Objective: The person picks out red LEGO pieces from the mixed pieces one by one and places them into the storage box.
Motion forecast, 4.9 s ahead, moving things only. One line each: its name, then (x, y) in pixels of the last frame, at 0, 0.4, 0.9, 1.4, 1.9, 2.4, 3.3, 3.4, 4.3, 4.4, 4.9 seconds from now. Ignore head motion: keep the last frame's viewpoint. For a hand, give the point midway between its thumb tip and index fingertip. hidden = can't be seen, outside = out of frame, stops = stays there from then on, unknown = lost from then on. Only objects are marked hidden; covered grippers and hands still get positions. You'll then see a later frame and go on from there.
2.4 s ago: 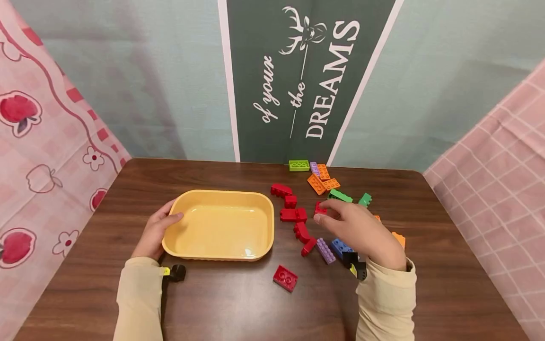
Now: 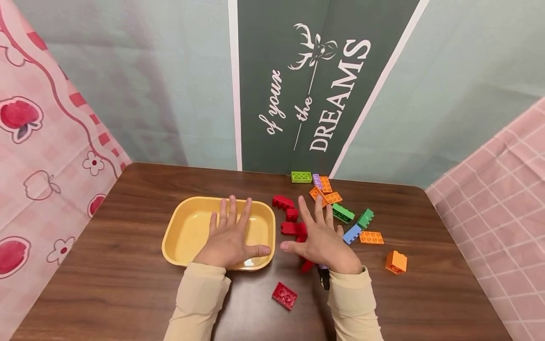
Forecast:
long red 2x4 brick: (283, 203) (283, 203) (283, 203) (283, 203) (283, 203) (283, 203) (299, 205) (298, 204) (314, 194) stops

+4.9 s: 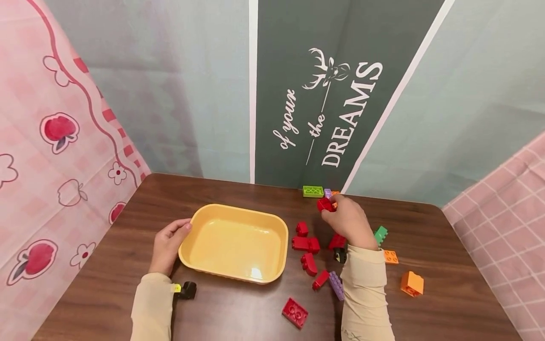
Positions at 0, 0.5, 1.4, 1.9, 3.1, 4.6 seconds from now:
yellow plastic storage box: (233, 243) (233, 243) (238, 245) (252, 246) stops
long red 2x4 brick: (326, 206) (320, 204) (305, 206) (302, 208) (277, 207) (239, 211)
left hand: (193, 223) (193, 223) (200, 223) (215, 224) stops
right hand: (335, 208) (329, 207) (307, 206) (303, 208) (279, 210) (240, 214)

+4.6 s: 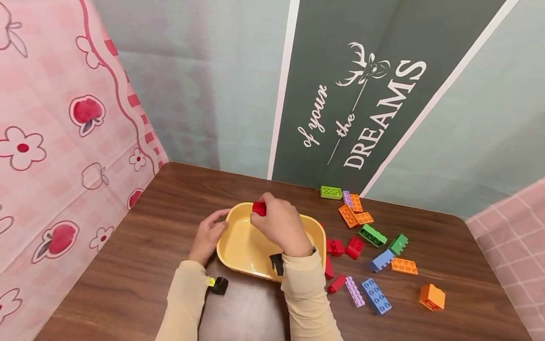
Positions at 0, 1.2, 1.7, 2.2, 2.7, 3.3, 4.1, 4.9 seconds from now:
yellow plastic storage box: (271, 242) (272, 244) (271, 244) (271, 245) (271, 245) (267, 243) (246, 238) (247, 238)
long red 2x4 brick: (260, 208) (237, 239) (239, 250) (237, 247) (237, 237) (219, 235) stops
small red square brick: (339, 248) (339, 248) (339, 248) (339, 248) (339, 248) (338, 247) (336, 246) (341, 230)
left hand: (234, 218) (234, 218) (234, 218) (234, 218) (234, 218) (230, 218) (209, 215) (208, 216)
right hand: (262, 211) (240, 235) (248, 239) (249, 243) (250, 237) (296, 207) (343, 251) (346, 235)

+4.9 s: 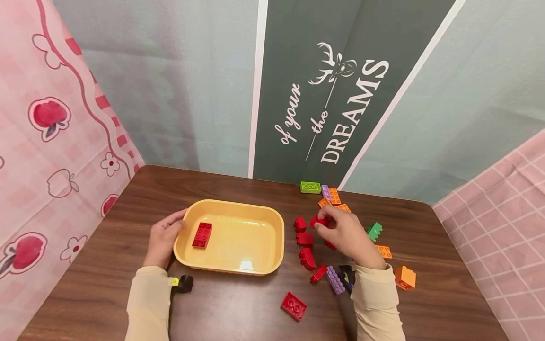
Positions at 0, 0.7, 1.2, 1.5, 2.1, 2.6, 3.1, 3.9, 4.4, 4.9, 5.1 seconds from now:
yellow plastic storage box: (229, 237) (229, 238) (229, 237) (229, 237) (231, 245) (232, 246) stops
small red square brick: (318, 223) (289, 212) (267, 207) (254, 204) (233, 204) (227, 217) (233, 233) (230, 232) stops
right hand: (324, 227) (294, 219) (272, 213) (261, 210) (239, 209) (232, 223) (239, 235) unknown

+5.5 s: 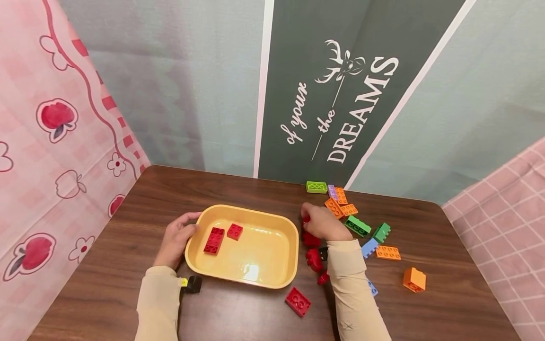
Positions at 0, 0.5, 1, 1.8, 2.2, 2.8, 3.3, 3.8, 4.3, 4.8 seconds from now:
small red square brick: (307, 219) (312, 213) (316, 208) (299, 214) (288, 217) (262, 223) (245, 233) (230, 245) (232, 254) (230, 252)
right hand: (309, 223) (317, 215) (324, 212) (306, 219) (295, 224) (267, 230) (249, 240) (238, 251) (240, 256) (242, 250)

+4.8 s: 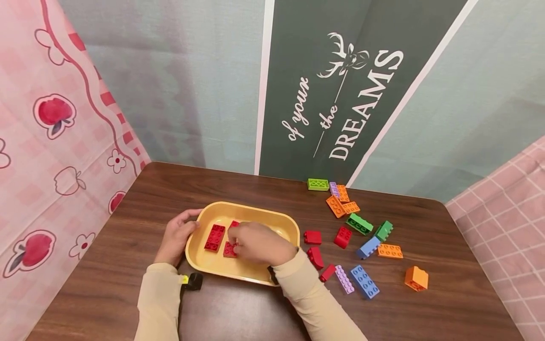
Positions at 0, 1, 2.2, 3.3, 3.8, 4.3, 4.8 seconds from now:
small red brick: (313, 237) (307, 230) (312, 203) (303, 202) (295, 202) (279, 203) (271, 204)
right hand: (243, 249) (311, 238) (314, 206) (305, 206) (296, 207) (280, 207) (272, 209)

